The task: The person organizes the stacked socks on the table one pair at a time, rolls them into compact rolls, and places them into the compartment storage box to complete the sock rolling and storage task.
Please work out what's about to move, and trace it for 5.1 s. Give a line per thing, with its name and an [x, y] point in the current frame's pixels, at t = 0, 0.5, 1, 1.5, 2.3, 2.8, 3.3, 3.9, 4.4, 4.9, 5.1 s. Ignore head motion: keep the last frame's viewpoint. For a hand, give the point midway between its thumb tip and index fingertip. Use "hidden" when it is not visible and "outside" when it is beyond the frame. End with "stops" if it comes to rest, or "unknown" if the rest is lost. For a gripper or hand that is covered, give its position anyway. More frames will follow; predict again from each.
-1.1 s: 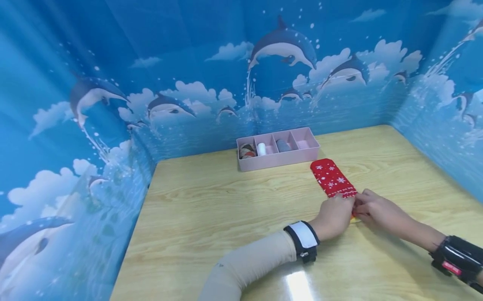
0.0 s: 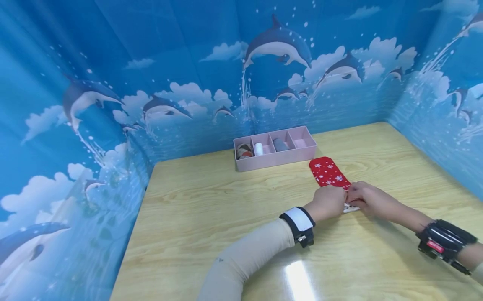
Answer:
red snowflake-patterned socks: [333, 180] [332, 181] [335, 177] [330, 177] [330, 176] [331, 177] [331, 176] stops
left hand: [339, 206] [341, 212] [335, 204] [334, 202] [333, 200] [336, 201] [334, 196] [329, 195] [332, 193] [333, 193] [329, 191]
right hand: [347, 204] [348, 208] [343, 200] [342, 196] [344, 200] [343, 200] [343, 192] [339, 189] [339, 193] [339, 191] [337, 188]

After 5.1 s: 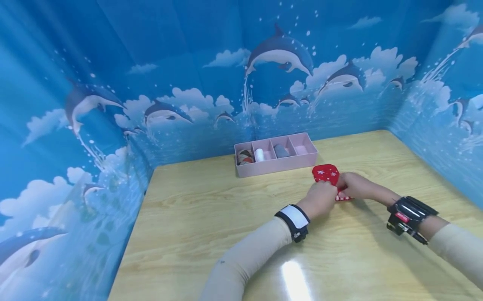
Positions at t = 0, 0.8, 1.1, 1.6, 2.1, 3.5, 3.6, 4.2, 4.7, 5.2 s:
left hand: [330, 198] [325, 188] [329, 188] [332, 187] [330, 191] [326, 185] [325, 185] [321, 182] stops
right hand: [338, 195] [335, 188] [336, 185] [339, 189] [337, 187] [333, 183] [333, 181] [330, 182] [330, 177] [328, 183]

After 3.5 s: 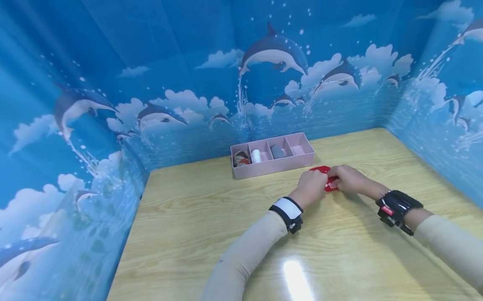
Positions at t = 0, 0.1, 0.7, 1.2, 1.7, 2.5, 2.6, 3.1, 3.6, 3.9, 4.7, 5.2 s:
red snowflake-patterned socks: [328, 179] [327, 179] [324, 178] [329, 177] [323, 181] [328, 178] [325, 179] [323, 180] [324, 178] [325, 180] [320, 184] [315, 155]
left hand: [323, 186] [323, 185] [318, 183] [319, 180] [316, 181] [319, 183] [318, 182] [315, 178] [315, 174] [316, 178] [312, 186] [262, 158]
right hand: [330, 183] [330, 181] [327, 182] [327, 177] [325, 183] [324, 178] [321, 176] [323, 179] [324, 179] [323, 178] [322, 188] [318, 160]

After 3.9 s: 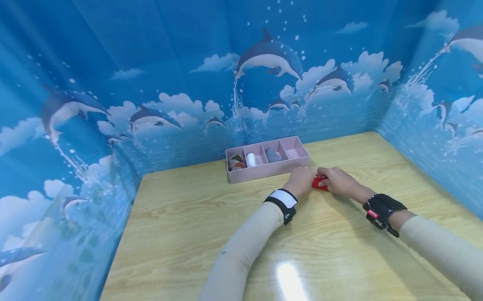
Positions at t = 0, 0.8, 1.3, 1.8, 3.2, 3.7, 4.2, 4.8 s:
red snowflake-patterned socks: [320, 183] [315, 188] [310, 158] [290, 142] [288, 150] [286, 149] [286, 150] hidden
left hand: [311, 181] [307, 189] [258, 162] [229, 165] stops
right hand: [318, 182] [317, 191] [313, 164] [295, 149] [290, 156] [287, 149] [288, 150] unknown

